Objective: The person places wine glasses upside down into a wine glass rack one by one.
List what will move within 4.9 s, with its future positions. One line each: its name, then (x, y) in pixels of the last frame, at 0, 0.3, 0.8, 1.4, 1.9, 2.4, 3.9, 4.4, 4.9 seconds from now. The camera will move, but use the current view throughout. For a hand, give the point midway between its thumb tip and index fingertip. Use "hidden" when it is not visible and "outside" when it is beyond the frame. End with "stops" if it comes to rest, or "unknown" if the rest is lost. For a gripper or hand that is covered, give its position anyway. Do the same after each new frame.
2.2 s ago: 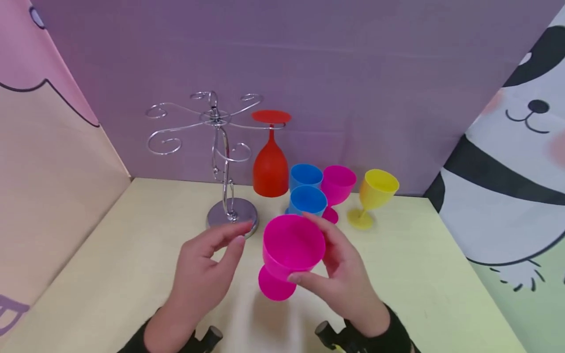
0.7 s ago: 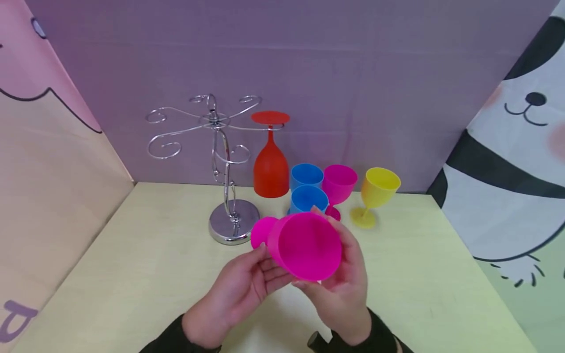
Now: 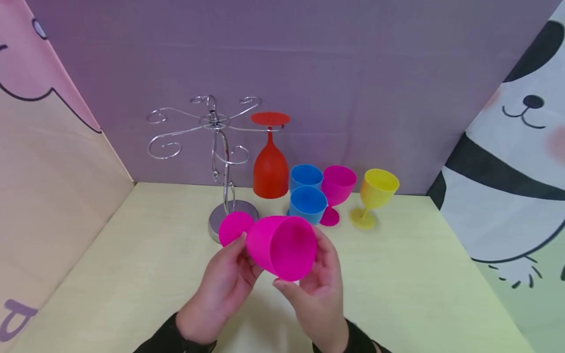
pink plastic wine glass: (273, 245) (271, 245) (259, 241) (250, 249) (251, 259) (251, 266) (290, 232) (289, 228) (286, 227)
left hand: (253, 229) (253, 228) (238, 220) (230, 217) (235, 228) (249, 248) (268, 250) (272, 250) (271, 246)
right hand: (295, 246) (296, 247) (306, 247) (302, 240) (281, 258) (263, 274) (293, 248) (293, 243) (291, 242)

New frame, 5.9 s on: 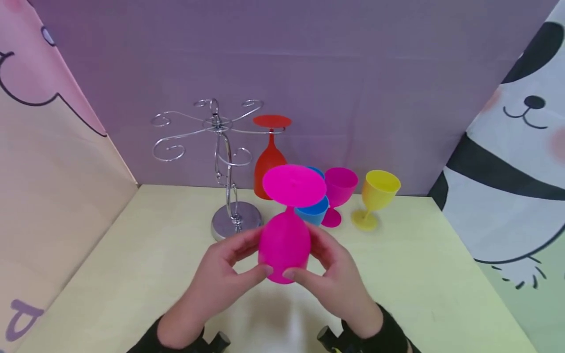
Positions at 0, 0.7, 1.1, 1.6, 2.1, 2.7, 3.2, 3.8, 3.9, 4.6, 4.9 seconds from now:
pink plastic wine glass: (287, 227) (272, 197) (269, 189) (261, 185) (254, 183) (241, 183) (242, 188) (251, 190) (252, 187) (251, 191) (252, 193)
left hand: (273, 246) (260, 215) (257, 205) (250, 199) (243, 199) (233, 203) (234, 208) (242, 209) (243, 207) (242, 211) (240, 212)
right hand: (290, 241) (277, 211) (272, 201) (265, 196) (256, 194) (247, 194) (248, 200) (255, 201) (256, 200) (259, 204) (261, 207)

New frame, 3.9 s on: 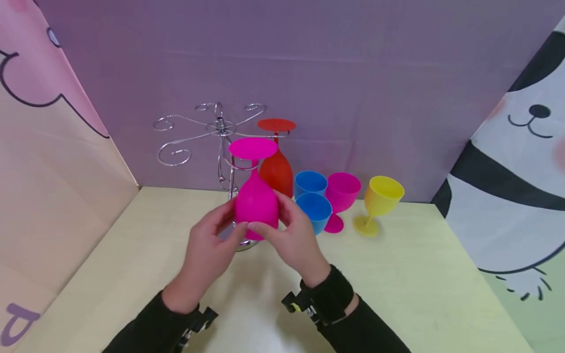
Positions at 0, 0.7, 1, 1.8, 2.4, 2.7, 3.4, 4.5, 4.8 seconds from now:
pink plastic wine glass: (256, 192) (255, 196) (257, 198) (248, 201) stops
left hand: (246, 212) (245, 216) (243, 217) (249, 229) (234, 229) (237, 230) (184, 210) (166, 158) (171, 158)
right hand: (260, 205) (262, 209) (264, 212) (311, 231) (322, 229) (322, 227) (327, 219) (319, 215) (313, 213)

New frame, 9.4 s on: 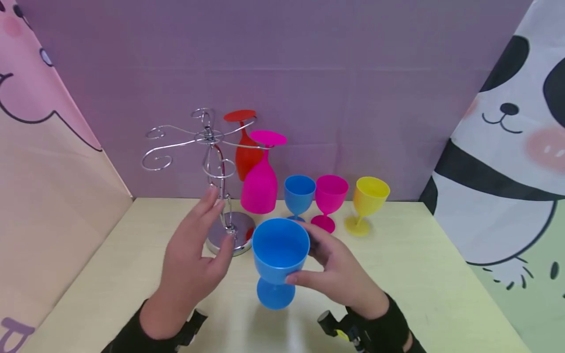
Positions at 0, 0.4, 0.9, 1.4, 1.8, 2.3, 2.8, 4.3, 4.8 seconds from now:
blue plastic wine glass: (279, 258) (282, 257) (286, 253) (296, 229) (298, 228) (288, 239) (269, 250) (252, 254) (248, 264)
left hand: (230, 216) (240, 229) (253, 239) (257, 245) (275, 252) (276, 254) (246, 237) (230, 228) (230, 236)
right hand: (287, 246) (290, 245) (294, 244) (304, 229) (313, 231) (306, 240) (287, 252) (299, 238) (272, 265)

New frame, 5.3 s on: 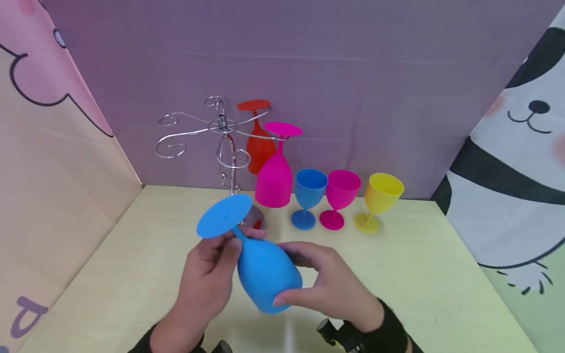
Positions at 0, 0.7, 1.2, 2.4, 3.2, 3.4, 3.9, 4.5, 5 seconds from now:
blue plastic wine glass: (259, 260) (267, 248) (285, 225) (282, 220) (273, 211) (269, 201) (254, 192) (242, 194) (241, 196)
left hand: (246, 233) (245, 231) (269, 239) (267, 233) (258, 227) (253, 217) (240, 207) (228, 208) (227, 214)
right hand: (275, 269) (284, 259) (298, 240) (289, 235) (280, 225) (276, 214) (261, 203) (249, 204) (250, 210)

